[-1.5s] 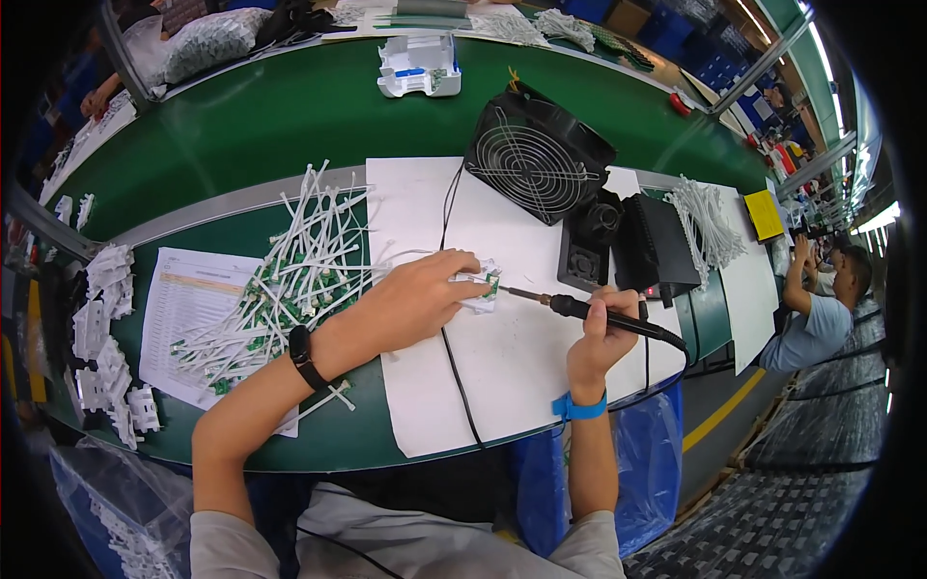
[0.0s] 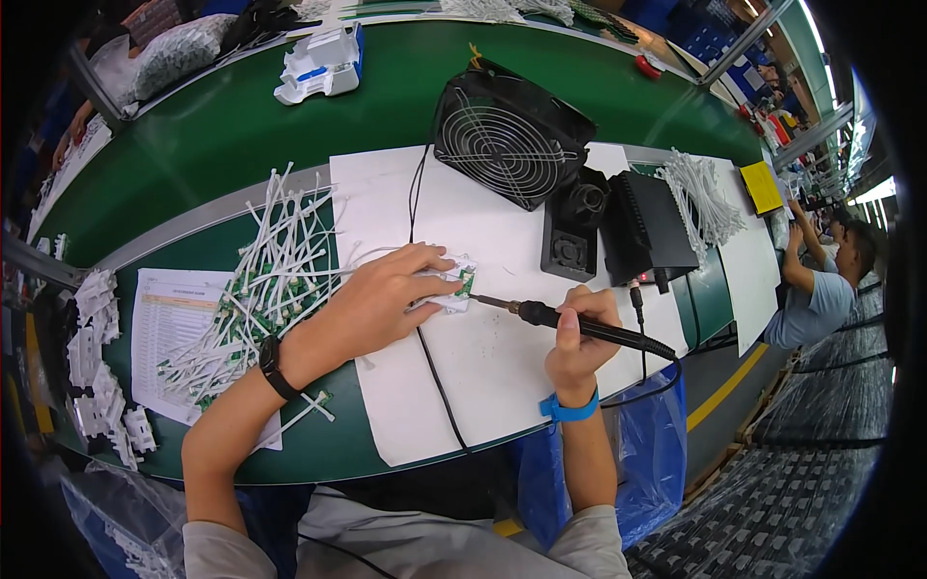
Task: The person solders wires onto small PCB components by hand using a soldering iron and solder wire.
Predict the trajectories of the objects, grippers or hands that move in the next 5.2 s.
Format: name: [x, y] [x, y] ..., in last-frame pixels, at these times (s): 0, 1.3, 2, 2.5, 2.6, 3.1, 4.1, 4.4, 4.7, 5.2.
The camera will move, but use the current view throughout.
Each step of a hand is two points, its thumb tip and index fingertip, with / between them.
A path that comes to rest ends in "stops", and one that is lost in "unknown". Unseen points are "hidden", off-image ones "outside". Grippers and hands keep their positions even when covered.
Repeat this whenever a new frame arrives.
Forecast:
black soldering iron: [562, 320] [581, 310] [595, 308] [562, 304] [562, 304] [556, 311] [574, 315] [572, 320] [571, 324] [566, 330]
white plastic housing with wired green circuit board: [449, 285] [463, 318] [468, 327] [476, 298] stops
left hand: [435, 309]/[456, 287] [444, 339]/[471, 304] [463, 381]/[461, 329] [473, 349]/[462, 307] [473, 348]/[462, 307] [471, 348]/[462, 307] [466, 347]/[461, 310] stops
right hand: [560, 305]/[566, 310] [592, 303]/[594, 309] [622, 308]/[618, 316] [580, 290]/[582, 302] [575, 291]/[578, 303] [556, 299]/[568, 311] [596, 302]/[597, 314] [589, 306]/[595, 320] [584, 310]/[593, 323] [580, 316]/[589, 333]

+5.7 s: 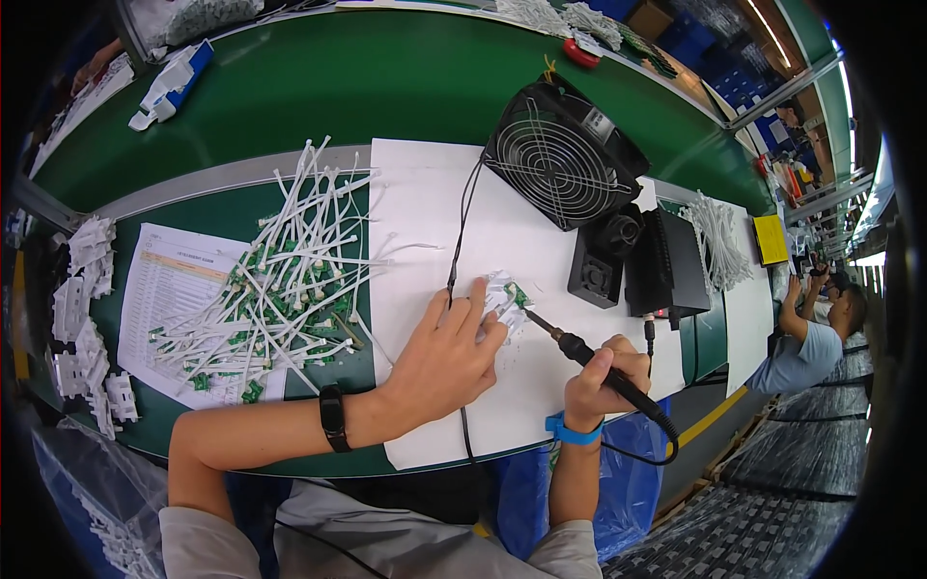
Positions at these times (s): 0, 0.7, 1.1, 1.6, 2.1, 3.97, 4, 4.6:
black soldering iron: [588, 358] [584, 361] [592, 364] [659, 271] [649, 254] stops
white plastic housing with wired green circuit board: [503, 304] [500, 305] [503, 306] [496, 322] [498, 453] hidden hidden hidden
white plastic housing: hidden hidden hidden hidden hidden [101, 261] [102, 260] [102, 196]
left hand: [479, 357]/[487, 321] [479, 358]/[484, 322] [481, 358]/[485, 322] [486, 351]/[488, 318] [519, 392]/[532, 352] [108, 267]/[107, 229] [108, 268]/[108, 229] [98, 200]/[107, 190]
right hand: [599, 344]/[604, 359] [591, 346]/[599, 361] [601, 351]/[607, 367] [680, 271]/[675, 283] [645, 243]/[652, 243] [245, 128]/[261, 121] [250, 120]/[266, 115] [251, 169]/[267, 149]

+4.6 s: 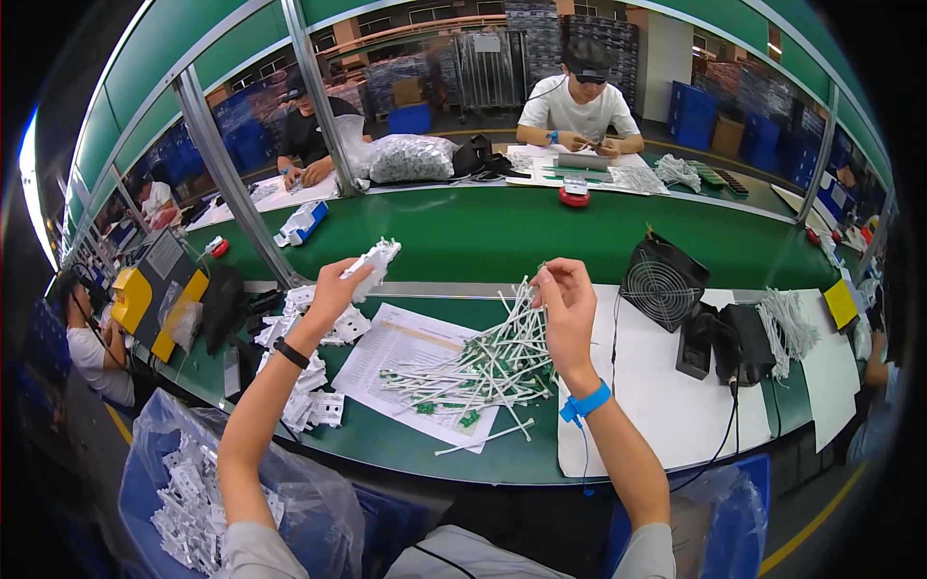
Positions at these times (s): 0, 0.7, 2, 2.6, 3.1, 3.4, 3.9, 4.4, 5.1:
white plastic housing: [369, 269] [490, 301] [476, 319] [491, 328] [491, 374] [494, 353] [563, 342] [609, 371] [631, 377]
small green circuit board with white wire: [535, 289] [557, 307] [510, 328] [522, 324] [512, 349] [510, 338] [573, 334] [622, 354] [647, 374]
left hand: [370, 270]/[371, 267] [488, 302]/[487, 282] [475, 304]/[484, 277] [484, 327]/[498, 300] [514, 357]/[519, 353] [508, 338]/[513, 333] [574, 337]/[573, 330] [618, 358]/[622, 334] [640, 371]/[642, 348]
right hand: [540, 273]/[543, 268] [553, 301]/[555, 295] [509, 330]/[514, 330] [525, 323]/[519, 341] [517, 348]/[520, 367] [538, 329]/[539, 351] [544, 366]/[549, 376] [693, 343]/[701, 355] [729, 336]/[732, 345]

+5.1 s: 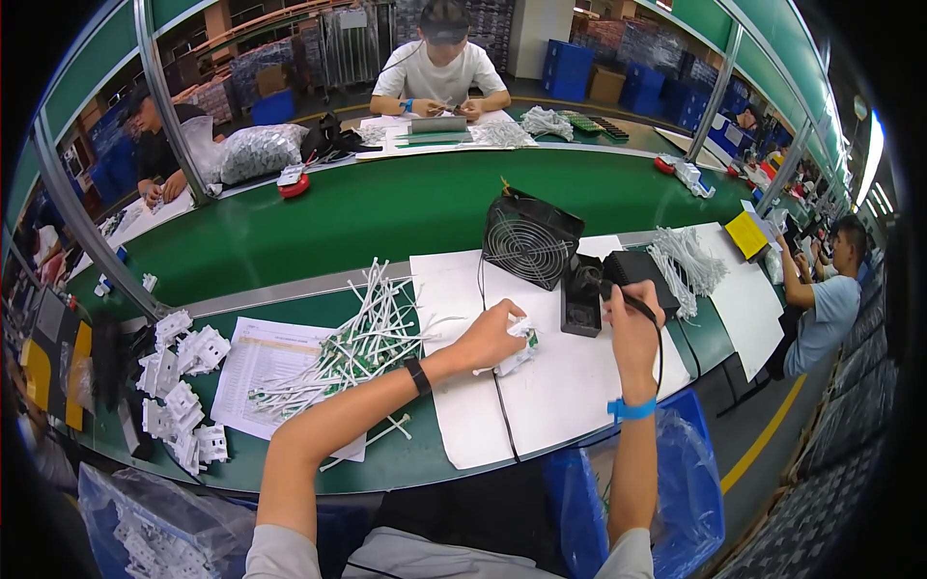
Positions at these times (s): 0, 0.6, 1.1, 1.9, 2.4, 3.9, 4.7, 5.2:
black soldering iron: [614, 291] [617, 312] [610, 301] [601, 340] [600, 343] [591, 344] [596, 351] [594, 352]
left hand: [521, 338]/[519, 313] [518, 339]/[527, 320] [520, 348]/[531, 321] [508, 365]/[527, 346] [500, 365]/[525, 350] [499, 366]/[525, 351] [496, 365]/[515, 355] [495, 367]/[514, 356]
right hand: [618, 288]/[624, 297] [617, 320]/[619, 308] [614, 299]/[614, 295] [601, 339]/[605, 342] [598, 339]/[603, 342] [585, 342]/[593, 345] [587, 349]/[592, 352] [580, 349]/[588, 354]

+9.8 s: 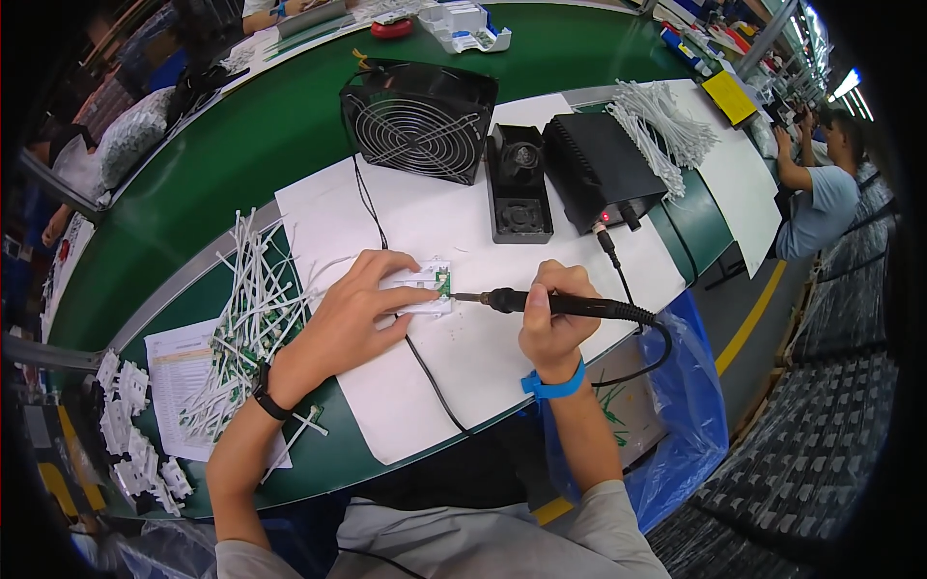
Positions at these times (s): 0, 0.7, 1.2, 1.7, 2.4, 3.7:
black soldering iron: [527, 303] [557, 282] [547, 265] [550, 278] [541, 283] [539, 280]
left hand: [403, 316]/[430, 296] [422, 342]/[415, 271] [442, 346]/[431, 280] [450, 344]/[443, 294] [446, 339]/[432, 305] [445, 338]/[430, 305]
right hand: [523, 284]/[534, 287] [563, 270]/[567, 274] [553, 255]/[563, 258] [567, 261]/[571, 271] [556, 266]/[563, 277] [550, 261]/[556, 274]

